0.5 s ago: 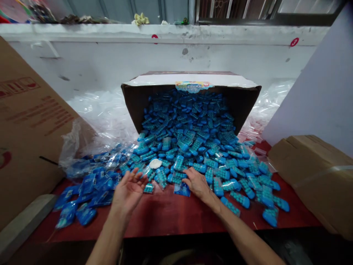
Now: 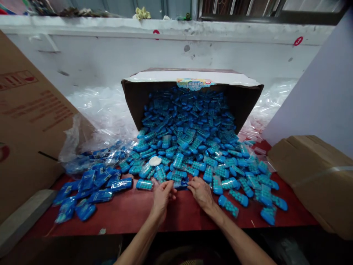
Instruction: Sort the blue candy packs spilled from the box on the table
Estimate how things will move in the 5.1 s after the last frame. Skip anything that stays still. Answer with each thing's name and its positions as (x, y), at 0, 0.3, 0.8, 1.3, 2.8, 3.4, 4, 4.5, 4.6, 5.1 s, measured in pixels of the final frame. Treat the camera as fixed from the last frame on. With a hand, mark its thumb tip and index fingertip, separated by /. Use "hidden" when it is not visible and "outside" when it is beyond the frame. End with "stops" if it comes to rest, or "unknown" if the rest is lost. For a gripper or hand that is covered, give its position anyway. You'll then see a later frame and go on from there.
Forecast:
blue candy pack: hidden hidden hidden hidden hidden hidden (210, 163) (194, 170) (191, 171) (190, 172)
blue plastic label sleeve: (181, 185) (185, 187) (189, 188) (184, 185) (185, 185) (186, 183) (185, 175) stops
left hand: (174, 182)/(173, 183) (182, 187)/(178, 183) (183, 191)/(184, 190) (182, 189)/(183, 185) (185, 183)/(183, 188) (185, 181)/(182, 188) (183, 173)/(183, 180) (187, 176)/(186, 177) (188, 174)/(187, 176) (182, 173)/(183, 180)
right hand: (188, 186)/(187, 186) (192, 187)/(189, 187) (193, 189)/(191, 191) (189, 187)/(189, 190) (188, 181)/(187, 186) (204, 176)/(200, 177) (207, 164)/(207, 157) (194, 174)/(195, 163) (193, 171)/(193, 163) (196, 176)/(193, 170)

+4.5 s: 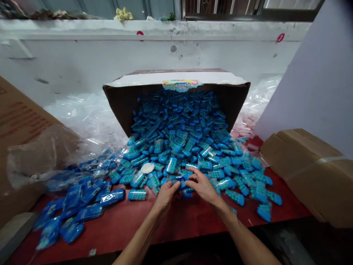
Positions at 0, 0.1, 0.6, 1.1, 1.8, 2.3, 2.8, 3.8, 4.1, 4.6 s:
blue candy pack: (188, 175) (185, 176) (184, 178) (190, 175) (190, 178) (189, 180) (188, 183) (182, 184) (185, 183) (127, 187)
left hand: (181, 182)/(181, 183) (181, 181)/(181, 182) (176, 180)/(177, 187) (174, 182)/(175, 188) (176, 179)/(176, 184) (176, 181)/(177, 185) (177, 180)/(180, 184) (183, 187)/(188, 185) (185, 186)/(191, 185) (125, 192)/(135, 187)
right hand: (188, 179)/(189, 168) (187, 177)/(187, 168) (191, 181)/(188, 175) (191, 183)/(189, 172) (194, 184)/(189, 175) (195, 187)/(189, 179) (190, 190)/(186, 176) (190, 194)/(186, 171) (189, 193)/(184, 176) (186, 190)/(183, 186)

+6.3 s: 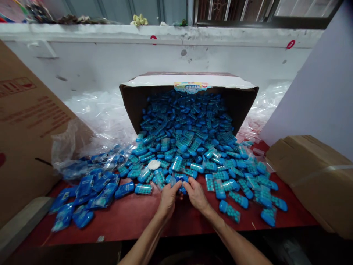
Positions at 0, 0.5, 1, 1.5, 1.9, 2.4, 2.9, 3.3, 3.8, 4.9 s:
blue candy pack: hidden hidden hidden (193, 178) (193, 186) (194, 182) (187, 179) (184, 181) (187, 184) (182, 182)
blue plastic label sleeve: (181, 180) (179, 186) (173, 188) (175, 184) (179, 183) (182, 180) hidden hidden hidden hidden
left hand: (182, 181)/(181, 185) (175, 184)/(175, 187) (170, 185)/(170, 190) (173, 181)/(174, 186) (175, 180)/(176, 186) (177, 175)/(177, 180) (179, 176)/(181, 178) (182, 178)/(183, 177) (185, 183)/(188, 182) (182, 177)/(184, 180)
right hand: (184, 182)/(187, 189) (185, 180)/(186, 188) (181, 179)/(182, 178) (196, 176)/(193, 175) (195, 182)/(192, 181) (195, 178)/(193, 179) (191, 180)/(189, 178) (190, 184)/(187, 174) (191, 194)/(186, 173) (189, 188)/(192, 169)

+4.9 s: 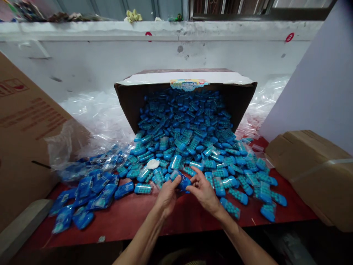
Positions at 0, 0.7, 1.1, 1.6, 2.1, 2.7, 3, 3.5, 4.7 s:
blue candy pack: (181, 180) (184, 184) (184, 182) (185, 185) (165, 180) hidden hidden hidden hidden
blue plastic label sleeve: hidden hidden hidden hidden (186, 186) (184, 187) (184, 186) (187, 185) (179, 178)
left hand: (181, 176)/(183, 178) (183, 182)/(189, 183) (184, 182)/(187, 181) (185, 185)/(191, 187) (168, 182)/(174, 183) (162, 189)/(165, 190) (182, 188)/(182, 193) (183, 179)/(182, 182) (176, 173)/(177, 180)
right hand: (189, 187)/(191, 167) (189, 190)/(190, 167) (189, 187)/(190, 169) (189, 189)/(186, 175) (191, 183)/(187, 177) (188, 184)/(188, 185) (190, 182)/(189, 184) (191, 180)/(188, 181) (185, 170)/(182, 168)

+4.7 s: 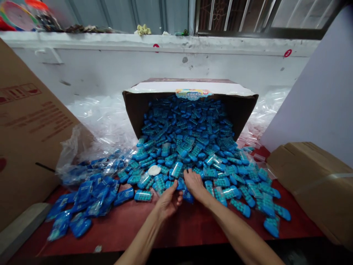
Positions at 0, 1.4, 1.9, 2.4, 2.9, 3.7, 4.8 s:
right hand: (187, 178)/(184, 175) (193, 186)/(192, 170) (189, 179)/(189, 172) (192, 173)/(191, 169) (190, 185)/(190, 180) (188, 179)/(188, 174) (195, 179)/(191, 179)

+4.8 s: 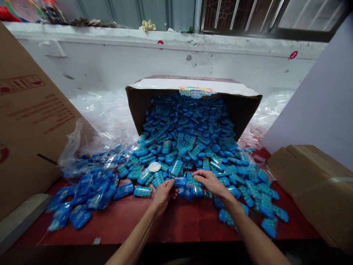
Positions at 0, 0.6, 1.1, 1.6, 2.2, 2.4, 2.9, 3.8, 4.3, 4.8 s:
blue candy pack: (193, 179) (193, 180) (191, 182) (189, 181) (188, 184) (186, 184) (187, 184) (187, 183) (118, 203) (117, 207)
left hand: (175, 179)/(175, 185) (174, 178)/(174, 183) (174, 178)/(174, 184) (177, 178)/(176, 183) (181, 178)/(183, 181) (184, 180)/(186, 183) (185, 182)/(188, 183) (187, 185)/(191, 186) (121, 196)/(133, 190) (177, 190)/(177, 192)
right hand: (194, 176)/(191, 177) (197, 176)/(192, 174) (196, 178)/(193, 177) (196, 179)/(193, 177) (191, 186)/(188, 175) (191, 191)/(189, 171) (193, 195)/(189, 171) (191, 194)/(187, 174) (189, 190)/(189, 190) (188, 189)/(188, 189)

